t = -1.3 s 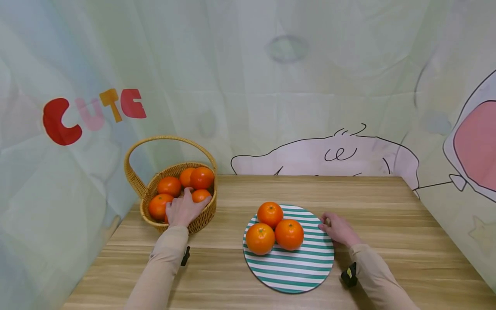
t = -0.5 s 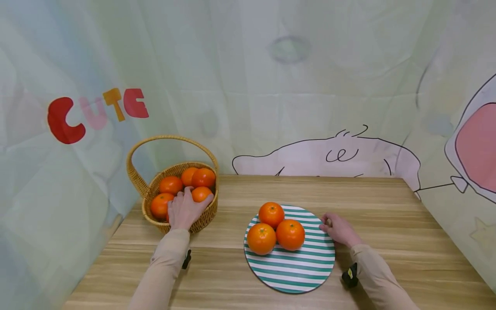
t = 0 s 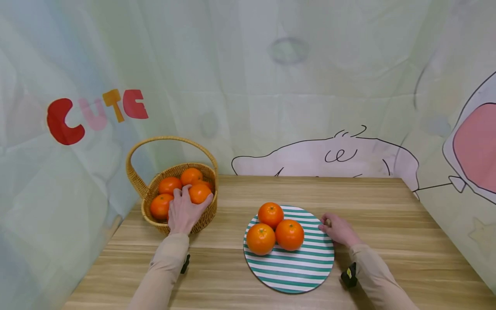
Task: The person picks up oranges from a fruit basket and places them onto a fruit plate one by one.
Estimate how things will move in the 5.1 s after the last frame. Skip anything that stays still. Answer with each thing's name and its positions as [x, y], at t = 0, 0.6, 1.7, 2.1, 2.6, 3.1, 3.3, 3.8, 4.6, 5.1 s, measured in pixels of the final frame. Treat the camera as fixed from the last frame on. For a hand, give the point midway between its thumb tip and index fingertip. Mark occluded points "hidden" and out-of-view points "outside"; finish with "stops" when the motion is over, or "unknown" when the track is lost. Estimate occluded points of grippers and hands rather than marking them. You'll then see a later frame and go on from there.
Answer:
large orange: [199, 194] [199, 193] [221, 196] [227, 205] [237, 213] [246, 219] [251, 223] [262, 232] [278, 250] [282, 262]
left hand: [194, 190] [194, 189] [219, 190] [226, 203] [237, 210] [244, 216] [249, 220] [260, 228] [276, 247] [279, 258]

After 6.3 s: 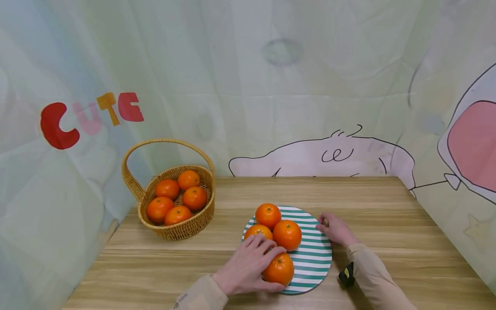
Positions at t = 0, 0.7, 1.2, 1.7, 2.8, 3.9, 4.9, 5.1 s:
left hand: [275, 266] [275, 265] [274, 263] [274, 262] [275, 259] [191, 186] [193, 193] [192, 193]

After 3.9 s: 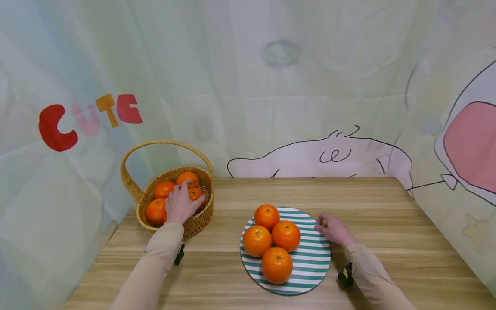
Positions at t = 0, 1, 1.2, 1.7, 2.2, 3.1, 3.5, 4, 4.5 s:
small orange: [194, 198] [194, 198] [195, 198] [195, 197] [195, 191] [229, 191] [254, 192] [281, 188] [290, 199]
left hand: [190, 187] [192, 194] [191, 195] [189, 194] [190, 187] [224, 187] [250, 189] [275, 187] [285, 197]

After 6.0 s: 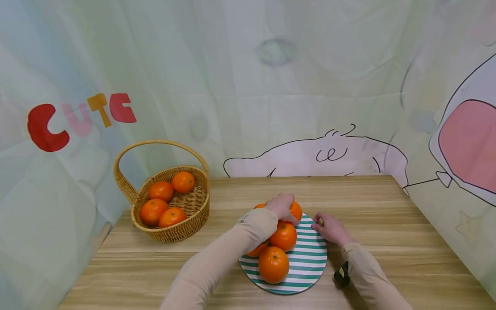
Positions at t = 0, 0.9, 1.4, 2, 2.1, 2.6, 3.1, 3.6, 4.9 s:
left hand: [286, 211] [286, 212] [286, 211] [261, 193] [247, 190] [189, 188] [177, 201] [175, 205] [177, 208]

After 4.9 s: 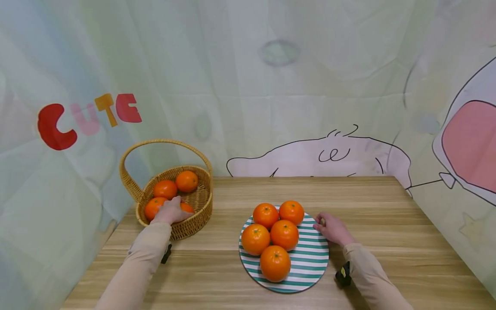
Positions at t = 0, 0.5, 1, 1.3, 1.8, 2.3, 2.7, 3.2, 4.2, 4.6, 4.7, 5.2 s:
large orange: [181, 212] [182, 209] [183, 204] [182, 202] [185, 199] [198, 197] [208, 199] [223, 203] [258, 217] [271, 223] [274, 225] [286, 233]
left hand: [180, 207] [180, 205] [180, 199] [179, 196] [183, 192] [196, 191] [206, 193] [223, 199] [255, 213] [268, 220] [271, 222] [281, 228]

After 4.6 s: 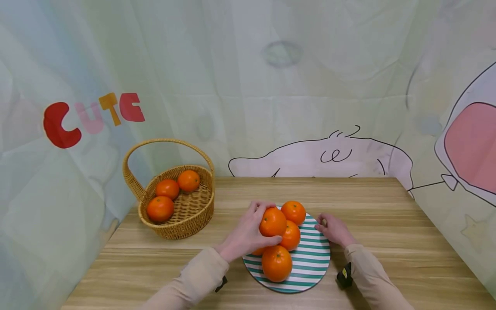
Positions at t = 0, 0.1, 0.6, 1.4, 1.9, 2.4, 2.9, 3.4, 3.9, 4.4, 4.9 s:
large orange: [273, 223] [276, 225] [287, 232] [300, 242] [306, 250] [309, 257] stops
left hand: [270, 220] [273, 221] [283, 228] [296, 240] [301, 247] [303, 253] [304, 255] [305, 258] stops

